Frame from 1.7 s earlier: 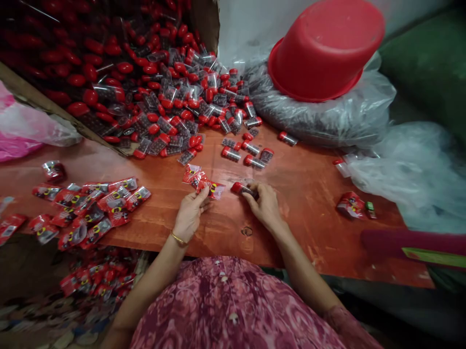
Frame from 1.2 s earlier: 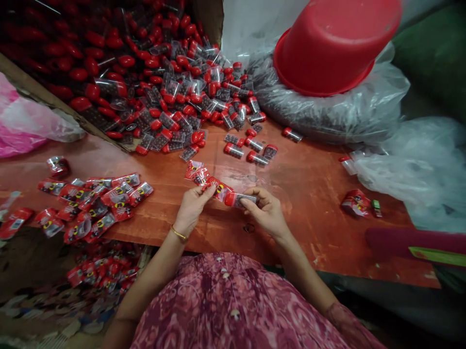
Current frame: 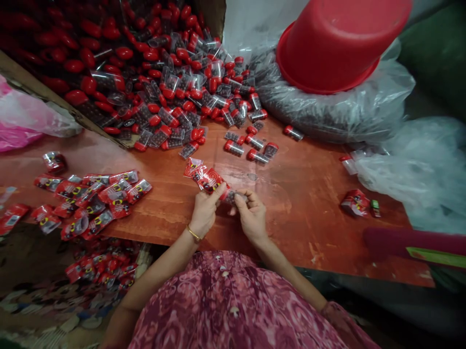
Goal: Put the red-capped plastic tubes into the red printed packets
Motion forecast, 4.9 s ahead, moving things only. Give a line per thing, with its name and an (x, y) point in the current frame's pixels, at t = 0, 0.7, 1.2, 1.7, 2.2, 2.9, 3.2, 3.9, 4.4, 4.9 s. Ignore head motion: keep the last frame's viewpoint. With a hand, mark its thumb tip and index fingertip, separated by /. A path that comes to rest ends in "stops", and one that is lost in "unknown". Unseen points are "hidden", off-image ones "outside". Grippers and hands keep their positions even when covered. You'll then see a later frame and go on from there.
red-capped plastic tube: (231, 197) (235, 193) (228, 194) (214, 192) hidden hidden hidden hidden hidden hidden
red-capped plastic tube: (257, 157) (257, 157) (257, 157) (257, 157) (248, 168) (255, 170) (255, 170) (253, 174) (247, 189) (246, 189)
red printed packet: (212, 181) (215, 183) (210, 186) (204, 185) (138, 216) stops
red printed packet: hidden hidden hidden hidden hidden (218, 169) (224, 176) (217, 176) (224, 180) (223, 180)
left hand: (229, 185)/(225, 188) (231, 187)/(232, 195) (224, 183)/(224, 187) (217, 184)/(219, 190) (198, 178)/(196, 172) (220, 179)/(219, 170) (230, 175)/(229, 183) (224, 169)/(220, 175) stops
right hand: (237, 193)/(238, 192) (234, 192)/(235, 191) (236, 192)/(236, 195) (214, 191)/(216, 199) (245, 174)/(249, 165) (226, 174)/(222, 176) (236, 177)/(232, 187) (253, 177)/(255, 177) (254, 194)/(247, 187) (255, 194)/(243, 192)

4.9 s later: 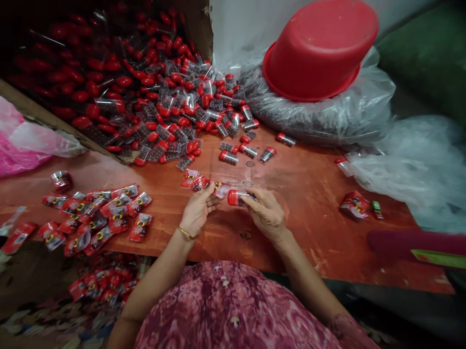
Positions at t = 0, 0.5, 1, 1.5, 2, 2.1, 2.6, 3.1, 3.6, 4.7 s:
red-capped plastic tube: (267, 154) (267, 154) (267, 154) (267, 154) (267, 154) (267, 154) (263, 158) (248, 180) (257, 187) (257, 187)
red printed packet: (218, 189) (221, 191) (217, 184) (216, 183) (216, 189) (217, 190) (119, 228) stops
red printed packet: hidden hidden hidden hidden hidden hidden hidden (205, 186) (220, 190) (224, 188)
left hand: (217, 181)/(216, 189) (224, 185)/(221, 193) (228, 187)/(221, 186) (232, 190)/(229, 192) (229, 192)/(228, 193) (229, 193)/(229, 195) (137, 190)/(152, 188) (208, 192)/(211, 187) (218, 193)/(219, 189) (229, 191)/(225, 198)
right hand: (249, 203)/(237, 201) (247, 204)/(236, 201) (235, 204)/(232, 190) (234, 200)/(234, 196) (229, 201)/(228, 196) (226, 200)/(229, 199) (255, 163)/(256, 158) (237, 194)/(236, 189) (230, 189)/(229, 185) (231, 194)/(227, 199)

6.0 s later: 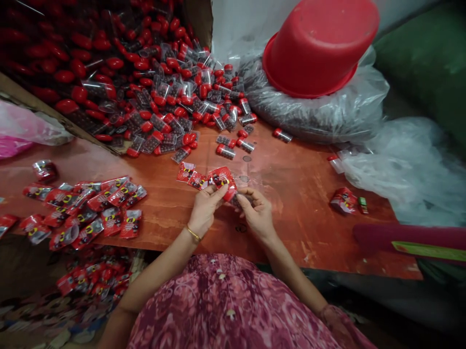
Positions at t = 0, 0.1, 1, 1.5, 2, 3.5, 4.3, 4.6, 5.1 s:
red-capped plastic tube: (226, 151) (226, 151) (226, 151) (237, 174) (241, 177) (241, 177) (238, 200) (235, 208) (234, 202)
red printed packet: (222, 180) (221, 178) (172, 190) (137, 202) stops
red printed packet: hidden hidden (208, 186) (208, 186) (216, 186) (217, 185) (214, 185) (216, 188) (219, 189)
left hand: (232, 185)/(227, 186) (235, 187)/(229, 186) (180, 185)/(183, 186) (217, 191)/(217, 185) (218, 185)/(222, 185) (222, 181)/(218, 191) (217, 178)/(214, 188) (217, 180)/(215, 190) (222, 184)/(219, 189)
right hand: (237, 194)/(237, 193) (237, 191)/(237, 190) (210, 171)/(214, 170) (241, 179)/(238, 173) (231, 188)/(229, 185) (222, 186)/(222, 197) (247, 200)/(237, 201) (244, 206)/(234, 208) (242, 200)/(234, 205)

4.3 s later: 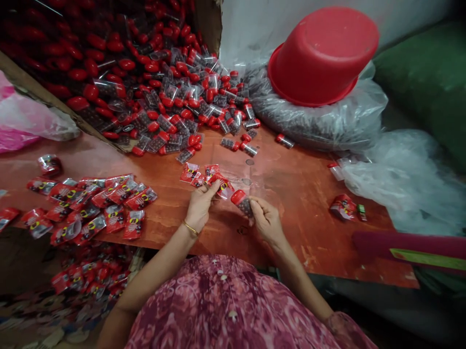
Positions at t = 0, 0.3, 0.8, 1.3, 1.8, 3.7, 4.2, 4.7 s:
red-capped plastic tube: (242, 202) (240, 209) (239, 204) (235, 201) (230, 196) hidden hidden hidden
red-capped plastic tube: (285, 142) (285, 142) (285, 142) (285, 142) (285, 142) (250, 196) (257, 196) (257, 196)
red printed packet: (221, 185) (223, 188) (225, 189) (222, 184) (219, 179) (120, 223) stops
left hand: (223, 179)/(219, 189) (223, 181)/(220, 191) (228, 185)/(224, 190) (235, 193)/(229, 191) (233, 188)/(231, 185) unknown
right hand: (251, 202)/(241, 203) (248, 208)/(238, 209) (246, 201)/(238, 207) (243, 199)/(235, 198) (237, 197)/(233, 195) (246, 203)/(247, 191) (215, 176)/(214, 169) (210, 178)/(210, 171)

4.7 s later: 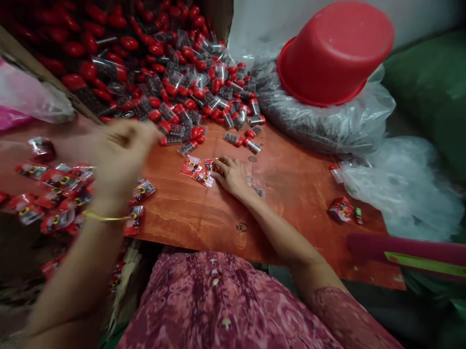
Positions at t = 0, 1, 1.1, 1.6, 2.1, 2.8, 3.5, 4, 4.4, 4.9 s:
red-capped plastic tube: (258, 191) (258, 191) (258, 191) (258, 191) (258, 191) (253, 193) (254, 193) (251, 205) (243, 207) (243, 210)
red printed packet: (210, 167) (215, 167) (215, 168) (230, 167) (230, 175) (221, 184) (225, 188) stops
left hand: (158, 135)/(162, 133) (216, 169)/(209, 182) (215, 171)/(208, 184) (212, 174)/(206, 167) (221, 172)/(223, 184) (221, 179)/(219, 183) (228, 183)/(222, 187) (227, 182)/(221, 190) stops
right hand: (211, 172)/(211, 165) (220, 174)/(216, 181) (224, 172)/(219, 180) (236, 166)/(235, 178) (235, 178)/(229, 183) (251, 202)/(259, 184) (245, 198)/(249, 185) (264, 206)/(253, 205) (252, 204)/(244, 209) (255, 208)/(246, 210)

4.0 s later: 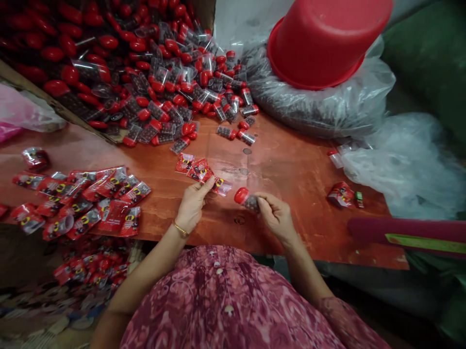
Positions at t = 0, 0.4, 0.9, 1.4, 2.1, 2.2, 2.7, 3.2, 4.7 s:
red-capped plastic tube: (246, 199) (237, 201) (238, 204) (233, 202) (225, 193) (224, 191) (216, 194) (215, 190) hidden
red printed packet: (218, 185) (217, 188) (217, 187) (216, 184) (210, 181) (208, 179) (198, 184) (200, 174) (154, 168)
left hand: (218, 177)/(215, 186) (219, 179)/(216, 188) (217, 178)/(216, 186) (227, 188)/(224, 190) (226, 187)/(224, 188) (222, 183)/(222, 190) (217, 180)/(218, 179) (213, 180)/(223, 182) (165, 164)/(164, 168)
right hand: (258, 199)/(248, 198) (247, 197)/(239, 203) (249, 201)/(240, 204) (244, 198)/(235, 202) (231, 191)/(224, 189) (230, 190)/(223, 189) (223, 192)/(216, 191) (221, 185)/(220, 186) (174, 112)/(180, 105)

